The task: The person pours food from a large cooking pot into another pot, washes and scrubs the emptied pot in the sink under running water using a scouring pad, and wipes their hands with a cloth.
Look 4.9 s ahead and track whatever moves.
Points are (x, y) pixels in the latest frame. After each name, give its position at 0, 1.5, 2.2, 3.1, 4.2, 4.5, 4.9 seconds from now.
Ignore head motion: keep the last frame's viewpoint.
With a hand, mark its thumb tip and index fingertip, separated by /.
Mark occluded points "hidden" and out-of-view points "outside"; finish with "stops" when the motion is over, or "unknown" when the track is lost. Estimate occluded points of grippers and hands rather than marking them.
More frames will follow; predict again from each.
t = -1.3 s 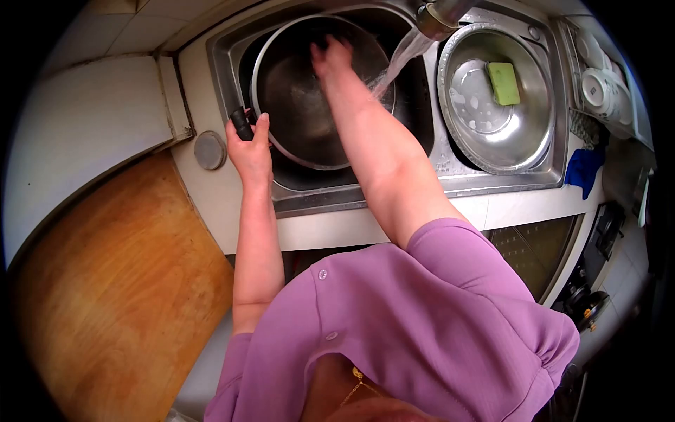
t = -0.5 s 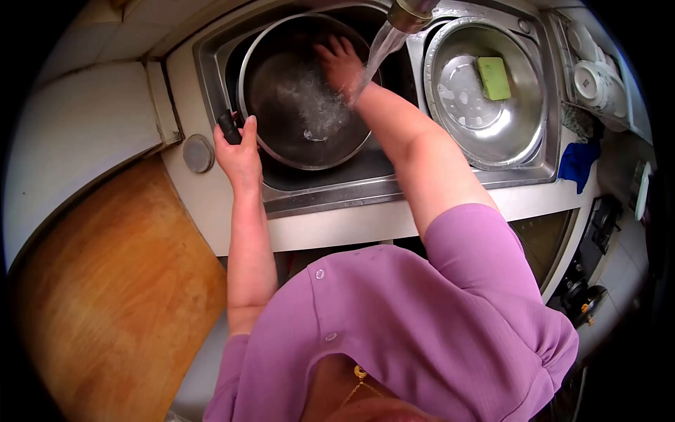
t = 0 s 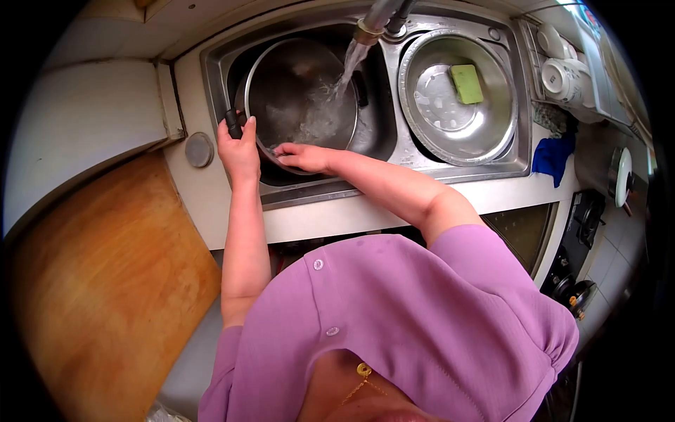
gray scouring pad: (285, 157) (321, 111) (296, 134) (282, 128) (276, 151) (287, 66) (254, 77)
left hand: (251, 117)/(240, 114) (257, 127)/(244, 122) (243, 128)/(236, 126) (235, 122)/(231, 123) stops
right hand: (280, 161)/(273, 162) (323, 118)/(319, 103) (297, 147)/(291, 131) (299, 146)/(278, 130) (274, 159)/(267, 150) (288, 62)/(296, 57) (253, 82)/(255, 71)

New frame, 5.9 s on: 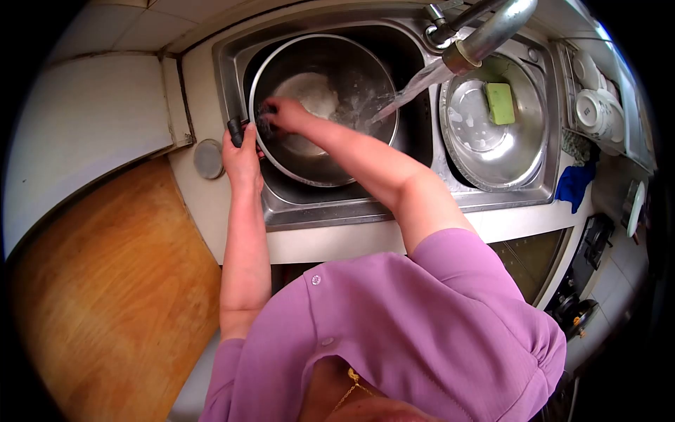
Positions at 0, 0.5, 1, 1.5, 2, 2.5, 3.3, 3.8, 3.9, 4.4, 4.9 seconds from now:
gray scouring pad: (268, 119) (267, 111) (320, 57) (363, 128) (363, 128) (328, 148) (288, 181) (331, 139) (290, 149) (302, 76) (273, 134)
left hand: (251, 124)/(248, 124) (252, 128)/(250, 129) (252, 128)/(249, 129) (253, 134)/(251, 134) (253, 134)/(252, 134) (254, 138)/(254, 140) (252, 136)/(253, 139) (252, 134)/(253, 139) stops
right hand: (263, 119)/(263, 101) (267, 113)/(262, 97) (310, 57)/(323, 53) (422, 84)/(416, 83) (471, 18)/(456, 11) (335, 150)/(331, 143) (297, 192)/(296, 171) (340, 144)/(339, 139) (295, 158)/(295, 146) (309, 57)/(320, 55) (286, 146)/(270, 137)

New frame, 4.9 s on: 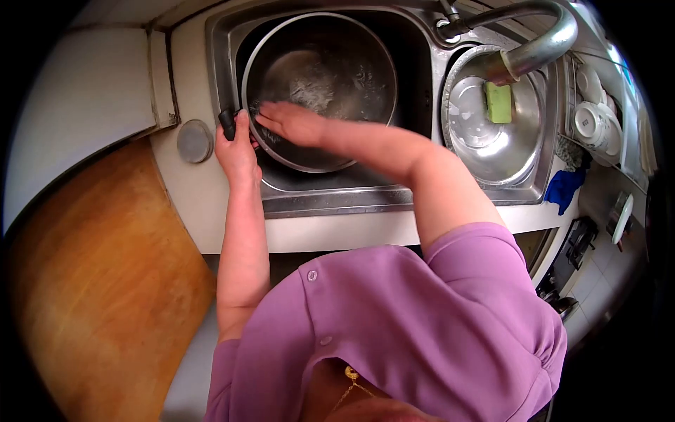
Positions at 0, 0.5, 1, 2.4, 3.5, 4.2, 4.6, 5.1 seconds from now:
large steel pot with black handles: (320, 92) (320, 93) (334, 97) (364, 122) (446, 135) (448, 130) (427, 128) (329, 105)
gray scouring pad: (265, 116) (317, 132) (338, 169) (447, 167) hidden hidden hidden (374, 166)
round metal drain cover: (194, 141) (194, 141) (194, 141) (191, 149) (325, 94) (334, 96) (334, 96) hidden
left hand: (243, 112)/(244, 117) (241, 112)/(243, 118) (287, 109)/(273, 116) (204, 163)/(188, 160) (327, 97)/(331, 89) (348, 129)/(343, 103) (328, 107)/(318, 97) (305, 220)/(345, 195)
right hand: (277, 129)/(260, 119) (308, 136)/(324, 111) (343, 186)/(334, 158) (436, 96)/(407, 93) (546, 153)/(513, 127) (544, 159)/(511, 130) (507, 137)/(483, 125) (389, 103)/(363, 90)

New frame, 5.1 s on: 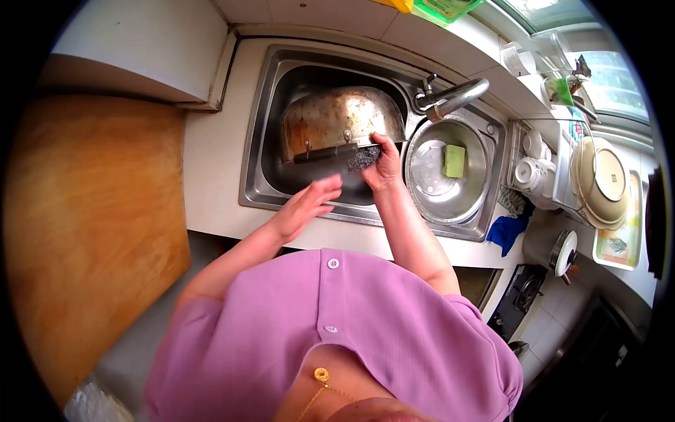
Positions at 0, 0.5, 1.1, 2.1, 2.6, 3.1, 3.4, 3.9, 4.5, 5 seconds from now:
large steel pot with black handles: (341, 127) (380, 137) (400, 139) (400, 152) (391, 155) (396, 144) (351, 131) (362, 121) (372, 125) (415, 168)
gray scouring pad: (364, 158) (400, 203) (437, 94) (381, 127) (373, 102) (381, 76) (379, 138) (377, 142) (393, 164) (391, 93)
left hand: (316, 181)/(338, 182) (331, 132)/(343, 128) (376, 119)/(364, 116) (371, 130)/(370, 122) (358, 143)/(359, 135) (354, 139)/(354, 131) (273, 127)/(276, 118) (313, 112)/(320, 107) (316, 94)/(329, 93) (371, 166)/(377, 148)
right hand: (376, 133)/(362, 124) (397, 208)/(390, 206) (436, 76)/(433, 77) (387, 126)/(385, 120) (375, 118)/(380, 98) (383, 81)/(386, 82) (374, 118)/(365, 125) (375, 150)/(393, 127) (385, 181)/(396, 161) (398, 98)/(396, 93)

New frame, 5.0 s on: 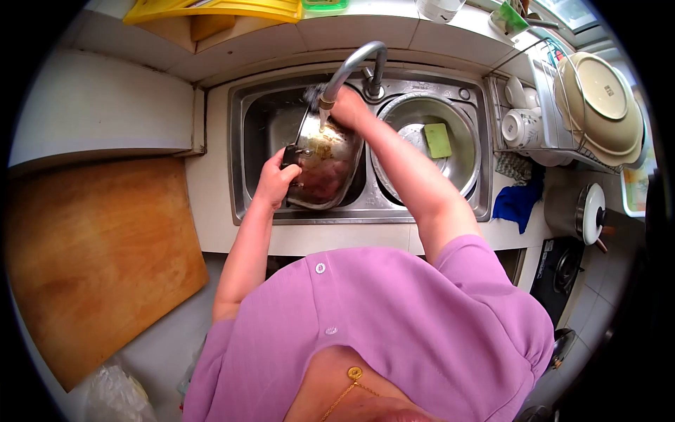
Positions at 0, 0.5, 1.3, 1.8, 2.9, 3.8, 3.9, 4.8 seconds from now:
large steel pot with black handles: (326, 158) (282, 141) (330, 138) (311, 146) (328, 153) (320, 156) stops
gray scouring pad: (316, 97) (345, 144) (405, 104) (382, 64) hidden hidden hidden hidden
blue cloth: (517, 204) (517, 204) (517, 204) (517, 204) (517, 204) (507, 250) (457, 262) (467, 388)
left hand: (298, 169)/(303, 151) (236, 175)/(234, 157) (319, 138)/(314, 128) (282, 160)/(278, 152) (333, 181)/(324, 165) (423, 251)/(437, 209) (455, 259)/(469, 226) (454, 395)/(469, 393)
right hand: (321, 99)/(325, 94) (341, 133)/(336, 139) (408, 87)/(401, 92) (384, 43)/(375, 47) (462, 167)/(472, 152) (533, 265)/(525, 239) (495, 262)/(481, 238) (471, 310)/(470, 303)

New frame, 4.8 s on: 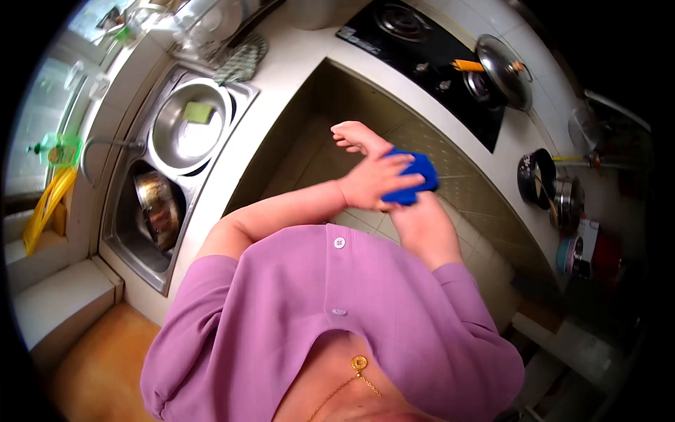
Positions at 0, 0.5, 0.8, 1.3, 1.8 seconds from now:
blue cloth: (410, 176) (386, 134) (381, 115) (338, 128) (365, 107)
left hand: (401, 199)/(415, 176) (394, 134)/(400, 134) (385, 101)/(389, 100) (370, 135)/(368, 128) (368, 100)/(382, 83)
right hand: (336, 139)/(334, 137) (404, 131)/(381, 130) (403, 114)/(388, 113) (344, 110)/(348, 107) (402, 101)/(365, 100)

